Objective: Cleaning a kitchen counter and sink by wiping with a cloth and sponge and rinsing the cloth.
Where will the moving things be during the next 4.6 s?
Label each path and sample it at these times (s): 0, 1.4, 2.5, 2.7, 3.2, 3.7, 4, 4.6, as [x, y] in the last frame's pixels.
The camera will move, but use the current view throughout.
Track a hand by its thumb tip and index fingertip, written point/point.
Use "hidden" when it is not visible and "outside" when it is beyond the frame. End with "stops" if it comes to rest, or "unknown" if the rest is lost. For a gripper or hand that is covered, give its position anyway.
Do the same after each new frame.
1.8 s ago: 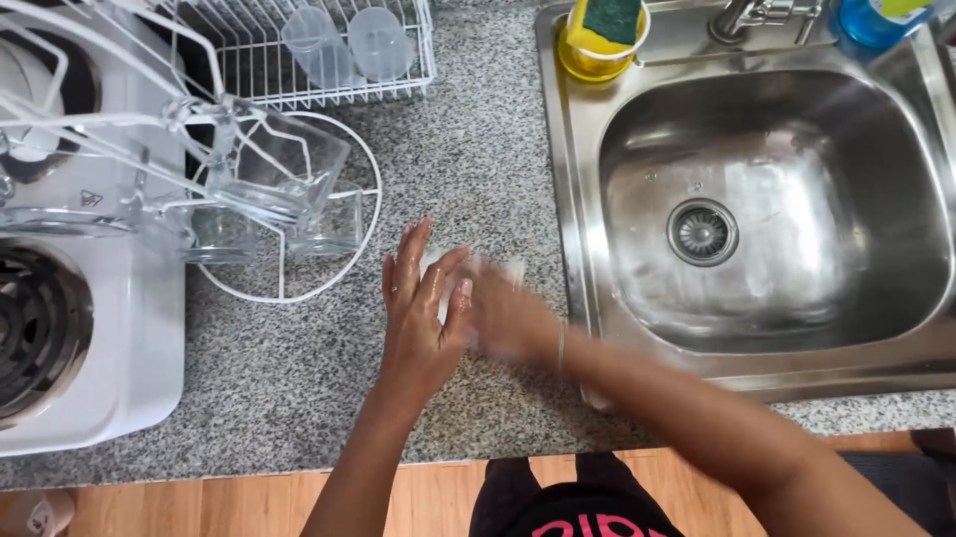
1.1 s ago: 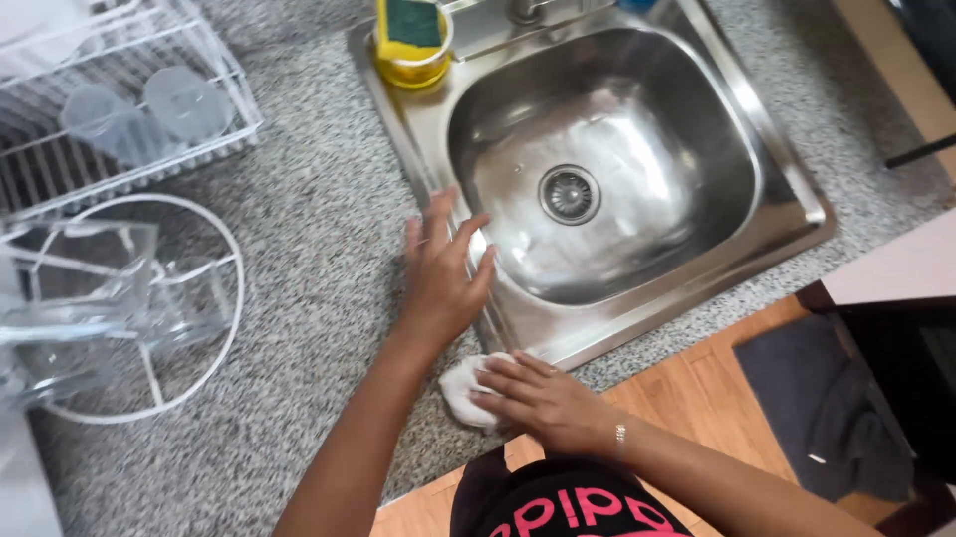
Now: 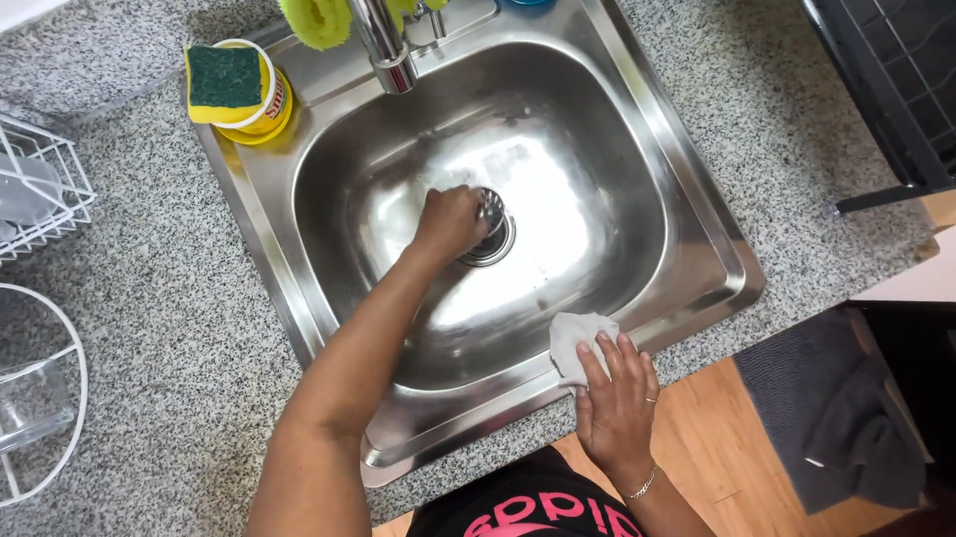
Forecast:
white cleaning cloth: [583, 345] [609, 146] outside [74, 533] [283, 424] [174, 327] [91, 271] [223, 481]
round metal sink strainer: [487, 212] [470, 239] stops
left hand: [479, 218]/[475, 213] [365, 340]/[341, 300] outside outside [184, 435]/[166, 394] [179, 425]/[137, 380] [153, 432]/[78, 392] [122, 492]/[67, 450]
right hand: [582, 386]/[583, 347] [619, 180]/[594, 155] outside/[101, 526] outside [287, 455]/[275, 411] [178, 359]/[158, 318] [88, 308]/[74, 258] [242, 503]/[207, 471]

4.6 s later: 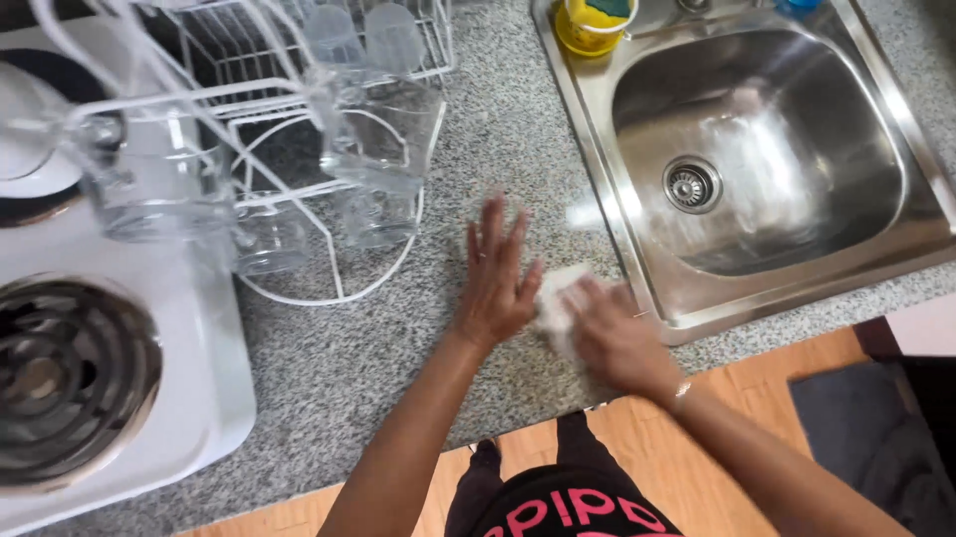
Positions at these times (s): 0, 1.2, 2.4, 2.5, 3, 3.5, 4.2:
white cleaning cloth: [565, 298] [648, 343] [890, 211] [884, 181] [840, 124] [840, 225] [603, 112]
left hand: [545, 260]/[527, 207] [692, 284]/[692, 248] [760, 260]/[729, 243] [759, 261]/[725, 245] [760, 260]/[723, 246] [764, 259]/[735, 233] [641, 162]/[620, 124]
right hand: [570, 324]/[560, 283] [643, 362]/[640, 327] [884, 229]/[876, 216] [874, 208]/[872, 197] [848, 158]/[824, 149] [827, 241]/[829, 249] [587, 137]/[601, 105]

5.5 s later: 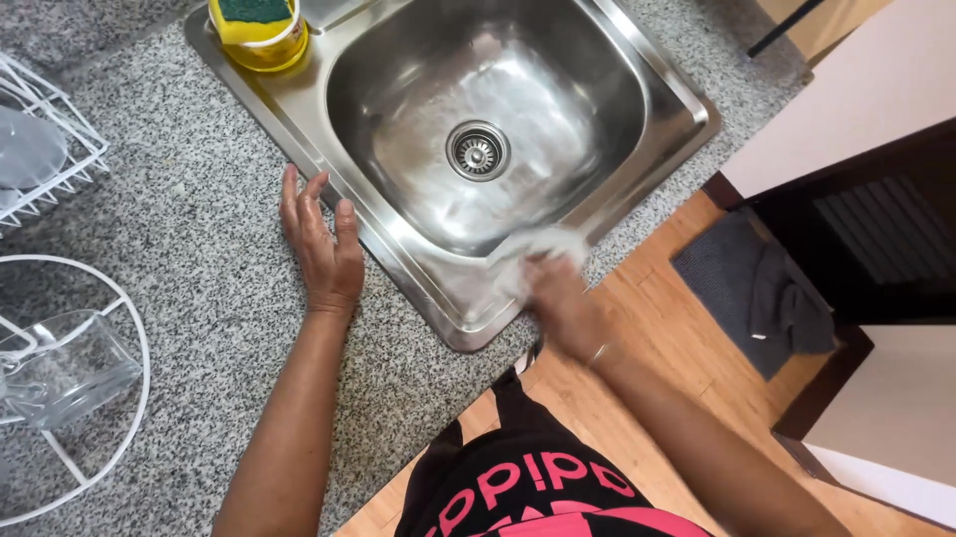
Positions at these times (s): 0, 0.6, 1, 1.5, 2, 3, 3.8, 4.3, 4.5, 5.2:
white cleaning cloth: [535, 258] [582, 222] [653, 149] [681, 126] [652, 41] outside [328, 24] [218, 154] [179, 231] [211, 125]
left hand: [348, 205]/[333, 181] [560, 229]/[544, 197] [612, 222]/[586, 190] [618, 211]/[588, 183] [621, 206]/[583, 181] [431, 165]/[378, 142] [413, 148]/[339, 108] [233, 279]/[168, 247] [168, 331]/[111, 295] [191, 346]/[167, 302]
right hand: [525, 294]/[516, 274] [561, 239]/[589, 198] [640, 175]/[659, 131] [675, 151]/[675, 118] [657, 63]/[656, 22] outside [356, 52]/[325, 22] [260, 187]/[215, 166] [227, 271]/[203, 259] [244, 160]/[200, 142]

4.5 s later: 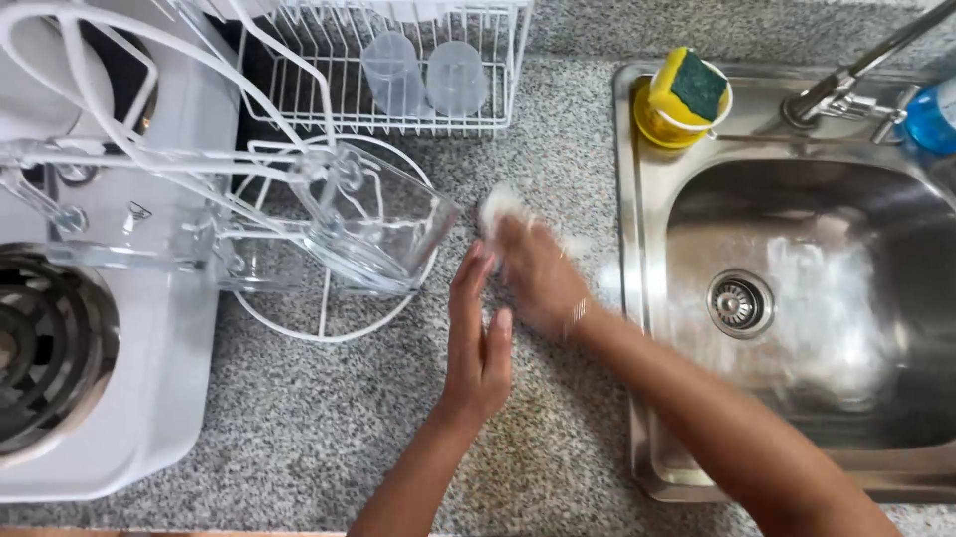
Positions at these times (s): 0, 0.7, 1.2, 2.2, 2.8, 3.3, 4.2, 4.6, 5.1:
white cleaning cloth: [508, 216] [588, 158] [627, 261] [274, 454] outside [377, 383] [495, 334] [538, 424] [485, 271]
left hand: [504, 315]/[491, 260] [489, 326]/[496, 280] [580, 366]/[584, 321] [334, 465]/[285, 443] outside [409, 459]/[402, 398] [506, 393]/[515, 346] [537, 395]/[549, 338] [486, 372]/[479, 303]
right hand: [512, 268]/[502, 245] [584, 196]/[569, 164] [647, 299]/[628, 252] [646, 522]/[636, 505] [233, 532]/[209, 514] [447, 501]/[446, 470] [551, 521]/[554, 491] [521, 425]/[556, 389] [464, 328]/[470, 278]

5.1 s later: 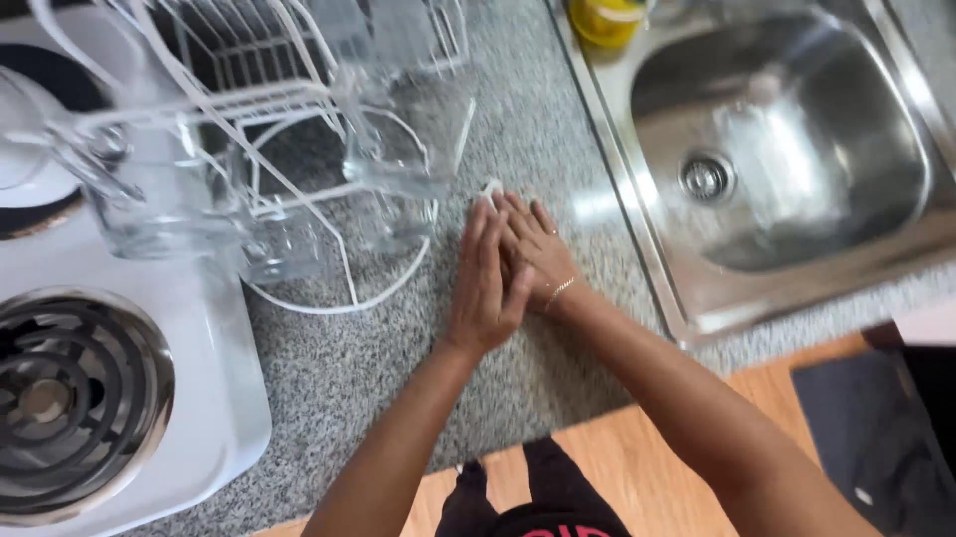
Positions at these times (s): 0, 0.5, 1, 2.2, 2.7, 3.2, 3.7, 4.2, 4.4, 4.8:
white cleaning cloth: [491, 195] [454, 107] [493, 54] [525, 268] [682, 322] [631, 142] [866, 240] [874, 242] [857, 257] outside
left hand: [532, 270]/[506, 211] [543, 253]/[508, 197] [546, 249]/[507, 194] [508, 265]/[520, 207] [639, 208]/[631, 178] [633, 212]/[635, 167] [664, 207]/[649, 174] [816, 265]/[818, 224] [854, 264]/[844, 228] [927, 265]/[917, 222]
right hand: [489, 256]/[480, 207] [438, 148]/[410, 116] [515, 85]/[483, 51] [499, 330]/[501, 281] [685, 362]/[691, 324] [613, 177]/[619, 133] [848, 250]/[851, 230] [853, 259]/[856, 230] [832, 273]/[841, 238] outside

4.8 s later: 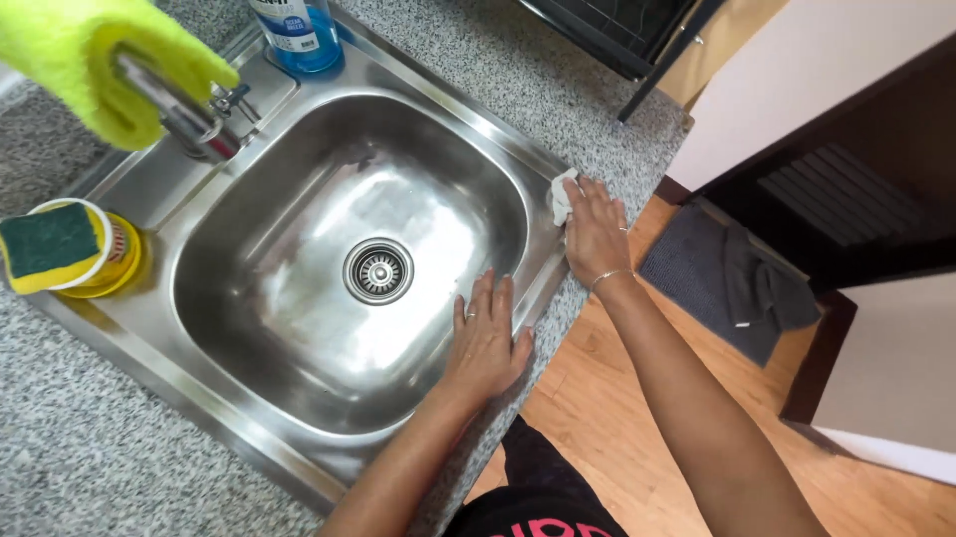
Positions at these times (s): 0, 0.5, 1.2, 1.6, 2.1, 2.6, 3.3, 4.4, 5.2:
white cleaning cloth: [568, 195] [529, 67] [500, 141] [678, 105] [526, 157] [495, 187] [522, 58] outside outside
clear pump bottle of blue soap: [296, 30] [296, 30] [296, 30] [296, 30] [296, 30] [296, 30] [296, 30] outside outside
left hand: [529, 329]/[508, 280] [558, 302]/[523, 255] [557, 299]/[524, 256] [561, 294]/[531, 249] [550, 297]/[522, 254] [321, 333]/[293, 309] [381, 104]/[319, 61] outside outside
right hand: [572, 217]/[567, 181] [541, 82]/[540, 38] [525, 159]/[499, 130] [692, 118]/[683, 88] [542, 186]/[528, 154] [518, 212]/[486, 188] [512, 72]/[530, 35] [374, 2]/outside outside

